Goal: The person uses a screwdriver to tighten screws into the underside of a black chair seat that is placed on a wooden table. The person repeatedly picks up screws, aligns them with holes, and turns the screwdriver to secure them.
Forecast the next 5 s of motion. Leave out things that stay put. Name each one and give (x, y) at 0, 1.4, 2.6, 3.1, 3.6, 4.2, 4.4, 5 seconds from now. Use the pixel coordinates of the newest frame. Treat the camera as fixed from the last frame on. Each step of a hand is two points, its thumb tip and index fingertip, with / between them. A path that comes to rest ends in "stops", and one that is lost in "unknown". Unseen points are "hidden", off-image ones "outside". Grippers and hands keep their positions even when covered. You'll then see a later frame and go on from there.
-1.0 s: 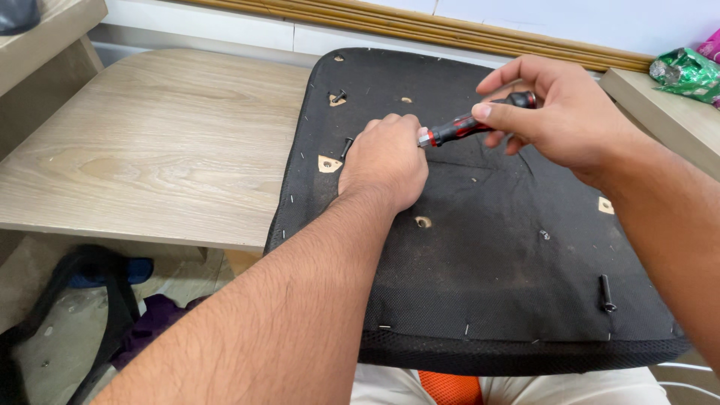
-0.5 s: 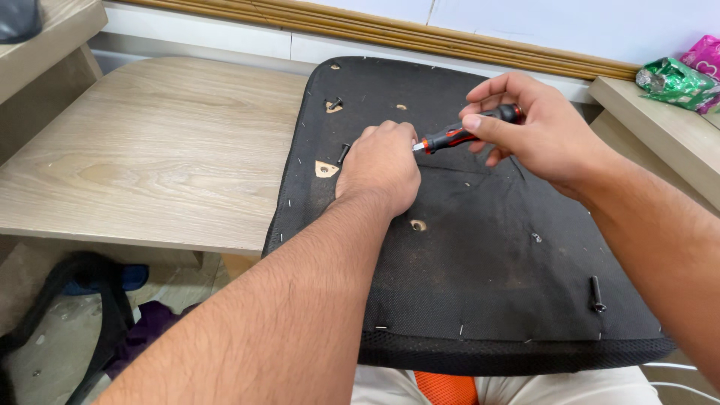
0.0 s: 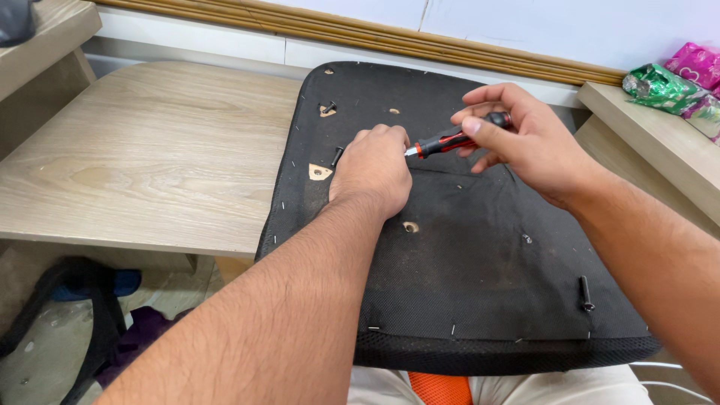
left hand: (394, 161)/(402, 148) (395, 162)/(402, 145) (401, 158)/(401, 148) (404, 156)/(401, 149) (404, 157)/(401, 149) (403, 160)/(402, 150) (407, 156)/(403, 149) (410, 154)/(403, 151)
right hand: (472, 118)/(466, 109) (475, 132)/(472, 133) (466, 135)/(465, 121) (469, 125)/(469, 125) (470, 140)/(474, 123) (468, 133)/(473, 131) (467, 148)/(472, 132) (476, 142)/(470, 136)

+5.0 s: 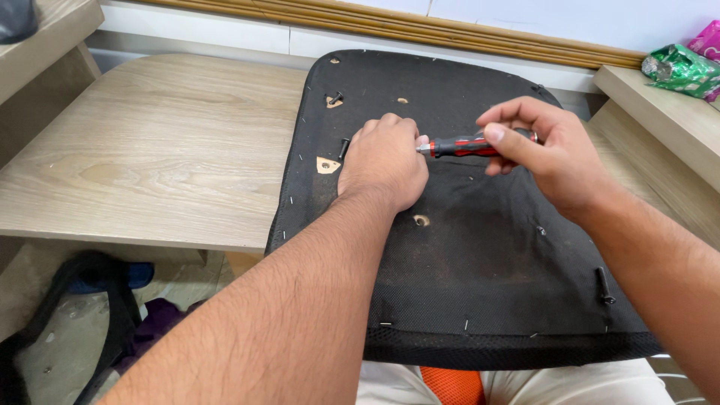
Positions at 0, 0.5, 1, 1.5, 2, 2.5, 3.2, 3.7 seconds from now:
red and black screwdriver: (453, 146) (453, 145) (450, 137) (450, 137) (449, 134) (455, 134) (619, 88) (535, 110)
left hand: (418, 146)/(410, 142) (419, 143)/(411, 142) (412, 145)/(410, 140) (413, 146)/(408, 141) (413, 145)/(408, 140) (422, 144)/(410, 136) (442, 154)/(405, 132) (440, 161)/(408, 133)
right hand: (487, 132)/(480, 126) (486, 150)/(486, 126) (478, 134)/(482, 117) (482, 116)/(481, 117) (479, 129)/(479, 106) (485, 121)/(490, 101) (678, 20)/(675, 14) (544, 61)/(533, 80)

